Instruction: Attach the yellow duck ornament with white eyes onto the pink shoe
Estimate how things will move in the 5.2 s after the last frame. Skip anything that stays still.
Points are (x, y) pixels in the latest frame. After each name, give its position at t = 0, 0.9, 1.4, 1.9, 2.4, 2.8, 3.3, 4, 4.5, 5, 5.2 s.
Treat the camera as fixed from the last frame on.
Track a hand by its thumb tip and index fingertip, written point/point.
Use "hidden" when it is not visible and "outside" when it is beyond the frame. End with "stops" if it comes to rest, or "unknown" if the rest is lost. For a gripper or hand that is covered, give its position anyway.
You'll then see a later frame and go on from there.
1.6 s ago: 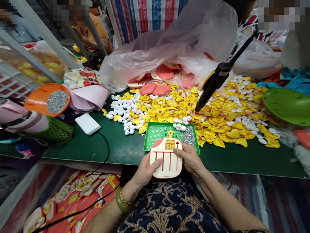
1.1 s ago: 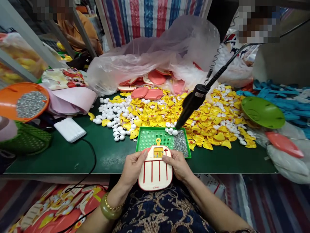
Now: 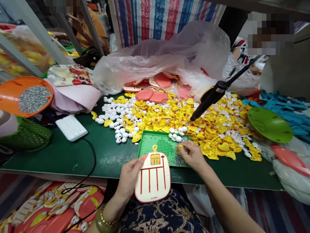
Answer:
pink and cream toy shoe: (153, 177) (149, 183) (151, 183) (162, 190) (161, 197) (147, 184) (150, 183) (153, 191) (155, 192) (157, 190) (157, 190)
yellow duck shell half: (180, 148) (160, 147) (160, 147) (160, 147) (160, 147) (160, 147) (156, 148) (150, 165) (155, 166) (159, 166) (160, 165)
white plastic eye pair: (176, 138) (176, 138) (176, 138) (176, 138) (176, 138) (176, 138) hidden hidden hidden (167, 159) (167, 158)
white plastic eye pair: hidden (177, 138) (183, 140) hidden hidden hidden hidden hidden hidden hidden hidden
left hand: (147, 159)/(149, 160) (144, 164)/(147, 164) (143, 164)/(148, 164) (141, 175)/(146, 161) (154, 204)/(157, 184) (147, 185)/(148, 171) (149, 179)/(150, 172) (152, 188)/(151, 180) (155, 189)/(155, 180) (158, 186)/(159, 178) (159, 184)/(159, 177)
right hand: (180, 147)/(178, 147) (174, 144)/(173, 141) (179, 144)/(178, 136) (160, 155)/(156, 149) (141, 164)/(138, 168) (168, 125)/(165, 121) (155, 150)/(156, 147) (155, 165)/(152, 161) (159, 165)/(167, 175) (165, 168)/(164, 176) (167, 167)/(162, 172)

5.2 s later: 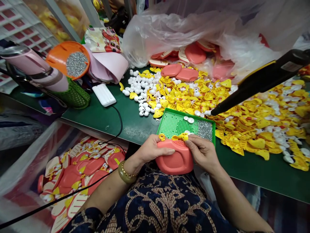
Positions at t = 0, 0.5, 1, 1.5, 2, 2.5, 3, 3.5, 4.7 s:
pink and cream toy shoe: (174, 157) (172, 153) (158, 146) (165, 150) (164, 150) (163, 153) (164, 154) (164, 155) (170, 162)
yellow duck shell half: (180, 137) (175, 129) (154, 123) (162, 126) (160, 127) (159, 131) (159, 132) (159, 131) (165, 141)
yellow duck shell half: hidden hidden hidden hidden hidden (177, 127) (176, 96) (180, 118) (168, 136)
white plastic eye pair: (189, 119) (189, 119) (189, 119) (181, 116) hidden hidden hidden hidden hidden
left hand: (177, 153)/(177, 147) (171, 143)/(173, 138) (155, 136)/(159, 127) (164, 138)/(166, 132) (162, 139)/(164, 133) (161, 142)/(164, 136) (161, 142)/(164, 136) (163, 142)/(166, 136) (174, 148)/(175, 141)
right hand: (187, 141)/(180, 144) (175, 139)/(172, 131) (183, 128)/(184, 120) (180, 117)/(177, 114) (205, 101)/(204, 100) (182, 121)/(180, 117) (174, 100)/(174, 94) (177, 117)/(178, 113) (172, 141)/(168, 130)

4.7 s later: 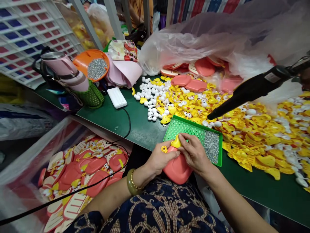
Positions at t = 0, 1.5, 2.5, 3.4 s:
pink and cream toy shoe: (178, 166) (196, 161) (204, 193) (163, 146)
yellow duck shell half: (174, 145) (198, 147) (207, 185) (150, 135)
yellow duck shell half: (177, 141) (201, 144) (209, 181) (152, 132)
left hand: (183, 153)/(183, 146) (200, 148)/(204, 146) (208, 190)/(210, 182) (153, 135)/(154, 134)
right hand: (180, 146)/(178, 135) (202, 149)/(201, 144) (210, 190)/(205, 182) (249, 171)/(260, 167)

